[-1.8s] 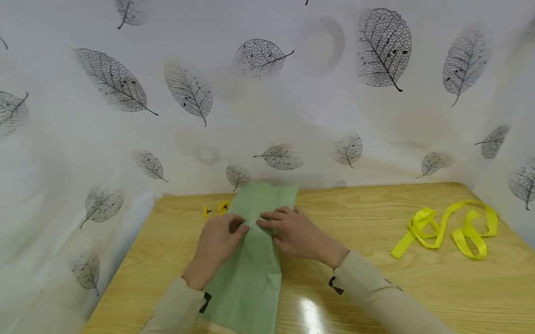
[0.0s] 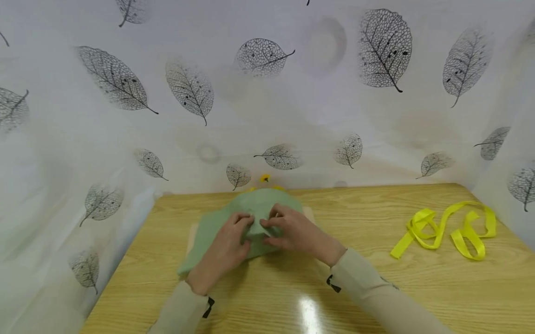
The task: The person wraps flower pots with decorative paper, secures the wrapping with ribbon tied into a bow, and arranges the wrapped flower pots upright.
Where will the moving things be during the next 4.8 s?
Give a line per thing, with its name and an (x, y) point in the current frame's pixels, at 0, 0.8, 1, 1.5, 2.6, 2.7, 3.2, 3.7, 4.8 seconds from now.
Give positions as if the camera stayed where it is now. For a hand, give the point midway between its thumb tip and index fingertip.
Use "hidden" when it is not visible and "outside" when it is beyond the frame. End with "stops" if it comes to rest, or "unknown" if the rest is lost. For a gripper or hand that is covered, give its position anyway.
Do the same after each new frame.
green wrapping paper with tan reverse: (255, 231) (256, 229) (259, 229) (261, 228) (262, 229) (264, 229) (270, 230) (297, 235) (285, 233)
flower pot with yellow flowers: (266, 185) (268, 186) (269, 186) (266, 188) (259, 189) (258, 189) (264, 192) (290, 194) (289, 192)
left hand: (250, 231) (250, 231) (249, 229) (251, 227) (248, 229) (252, 231) (260, 225) (291, 231) (224, 223)
right hand: (262, 235) (268, 232) (270, 227) (282, 224) (324, 224) (322, 227) (322, 233) (357, 236) (296, 235)

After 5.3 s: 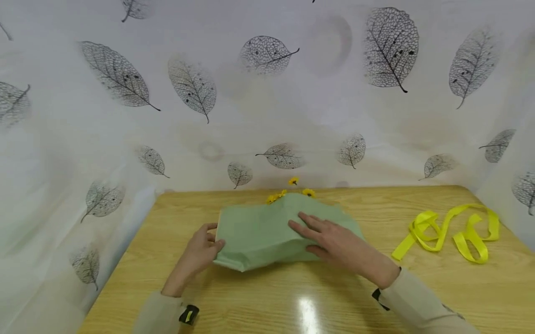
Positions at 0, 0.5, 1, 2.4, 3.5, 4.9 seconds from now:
left hand: (221, 233) (221, 227) (220, 231) (218, 228) (219, 228) (248, 201)
right hand: (299, 237) (292, 228) (292, 230) (275, 240) (265, 251) (269, 246)

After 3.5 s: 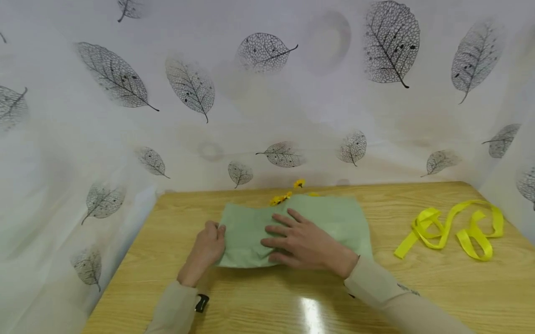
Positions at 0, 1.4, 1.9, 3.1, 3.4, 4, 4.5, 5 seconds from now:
flower pot with yellow flowers: (293, 194) (289, 195) (305, 194) (300, 194) (296, 195) (281, 194) (288, 193) (291, 190)
left hand: (220, 228) (248, 201) (241, 200) (283, 235) (285, 235) (281, 242) (231, 233) (220, 235)
right hand: (266, 251) (270, 245) (282, 235) (298, 234) (301, 236) (287, 242) (287, 235) (276, 237)

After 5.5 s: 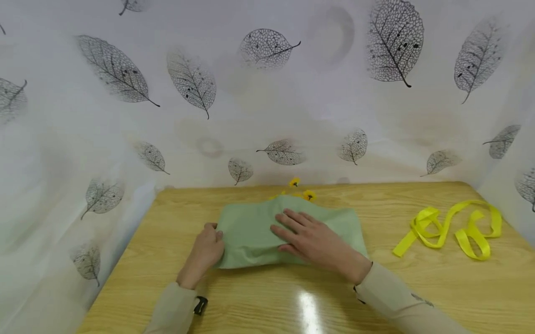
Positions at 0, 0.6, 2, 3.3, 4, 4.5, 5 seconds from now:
left hand: (216, 228) (218, 228) (226, 214) (262, 204) (272, 200) (273, 228) (287, 223)
right hand: (276, 238) (272, 239) (267, 253) (289, 241) (298, 242) stops

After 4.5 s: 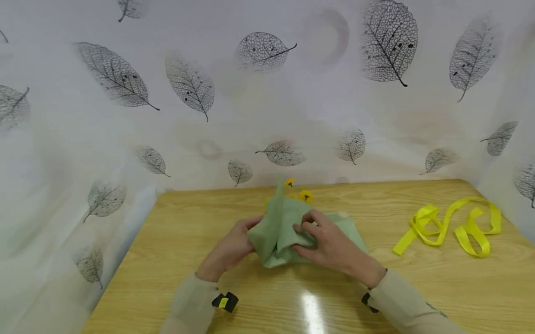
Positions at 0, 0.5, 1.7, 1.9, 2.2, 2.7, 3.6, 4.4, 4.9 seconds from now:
green wrapping paper with tan reverse: (292, 232) (299, 232) (303, 233) (302, 233) (303, 233) (302, 231) (303, 231) (313, 232) (313, 232)
left hand: (273, 228) (286, 223) (291, 226) (292, 230) (293, 231) (287, 232) (296, 242) (302, 242) (307, 244)
right hand: (294, 243) (295, 244) (312, 221) (309, 226) (308, 228) (303, 245) (306, 246) (364, 230) (357, 233)

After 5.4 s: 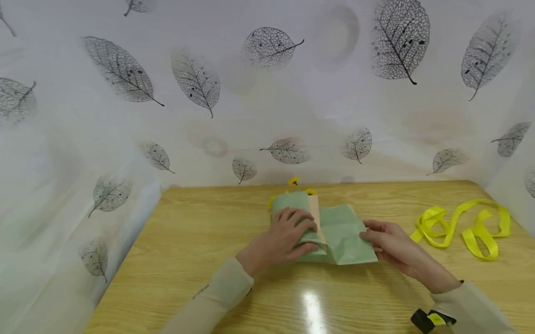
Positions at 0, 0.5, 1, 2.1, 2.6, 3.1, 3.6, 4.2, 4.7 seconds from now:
green wrapping paper with tan reverse: (318, 231) (316, 230) (316, 231) (305, 227) (304, 228) (307, 229) (306, 230) (297, 231) (295, 231)
left hand: (318, 240) (317, 247) (319, 248) (315, 239) (312, 238) (309, 238) (303, 236) (291, 229) (286, 208)
right hand: (360, 228) (350, 217) (352, 222) (329, 212) (324, 213) (319, 216) (318, 216) (300, 228) (291, 237)

